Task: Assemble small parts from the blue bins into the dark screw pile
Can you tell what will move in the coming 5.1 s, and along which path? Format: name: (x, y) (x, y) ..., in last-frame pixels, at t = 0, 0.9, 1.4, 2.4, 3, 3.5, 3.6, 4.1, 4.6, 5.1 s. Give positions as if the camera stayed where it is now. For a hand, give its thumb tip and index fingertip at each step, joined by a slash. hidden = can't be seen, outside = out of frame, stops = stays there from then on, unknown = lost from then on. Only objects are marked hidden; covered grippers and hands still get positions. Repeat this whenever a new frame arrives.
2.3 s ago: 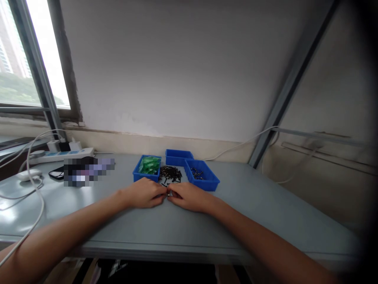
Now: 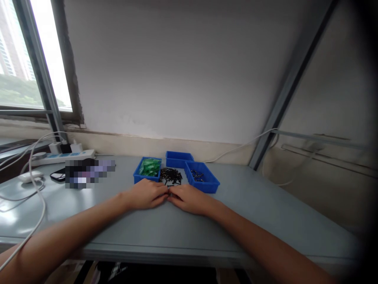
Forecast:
right hand: (168, 198)/(170, 201) (170, 198)/(174, 200) (169, 193)/(172, 200) (168, 196)/(173, 202) (172, 200)/(169, 197) (169, 202)/(163, 201) (169, 200)/(165, 200) (187, 174)/(187, 168) (187, 179)/(188, 169) (173, 192)/(167, 187)

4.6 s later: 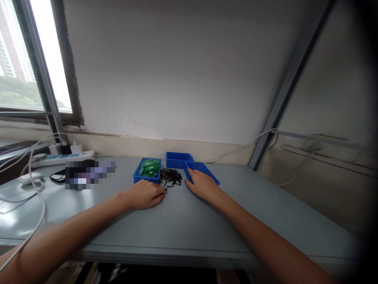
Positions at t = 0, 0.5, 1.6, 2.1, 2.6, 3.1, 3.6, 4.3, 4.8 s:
left hand: (162, 196)/(158, 200) (161, 196)/(158, 199) (159, 193)/(159, 193) (158, 193)/(158, 194) (158, 194)/(158, 194) (158, 194)/(161, 192) stops
right hand: (186, 180)/(188, 170) (172, 193)/(166, 188) (173, 193)/(169, 194) (172, 195)/(167, 196) (176, 196)/(172, 201) (176, 196)/(171, 200) (175, 196)/(170, 200) (166, 186)/(172, 174) (168, 184)/(168, 173)

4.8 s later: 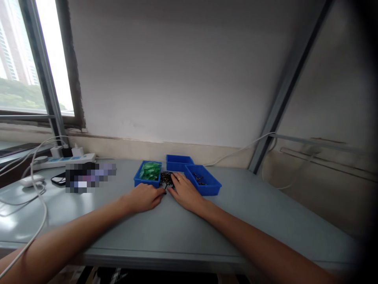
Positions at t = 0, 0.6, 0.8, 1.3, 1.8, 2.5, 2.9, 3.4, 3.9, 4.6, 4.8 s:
left hand: (159, 197)/(162, 195) (159, 197)/(159, 197) (160, 198)/(159, 198) (163, 202)/(161, 204) stops
right hand: (168, 187)/(168, 176) (173, 196)/(166, 199) (171, 199)/(168, 199) (169, 203)/(167, 202) (168, 203)/(168, 202) (169, 204)/(169, 206) stops

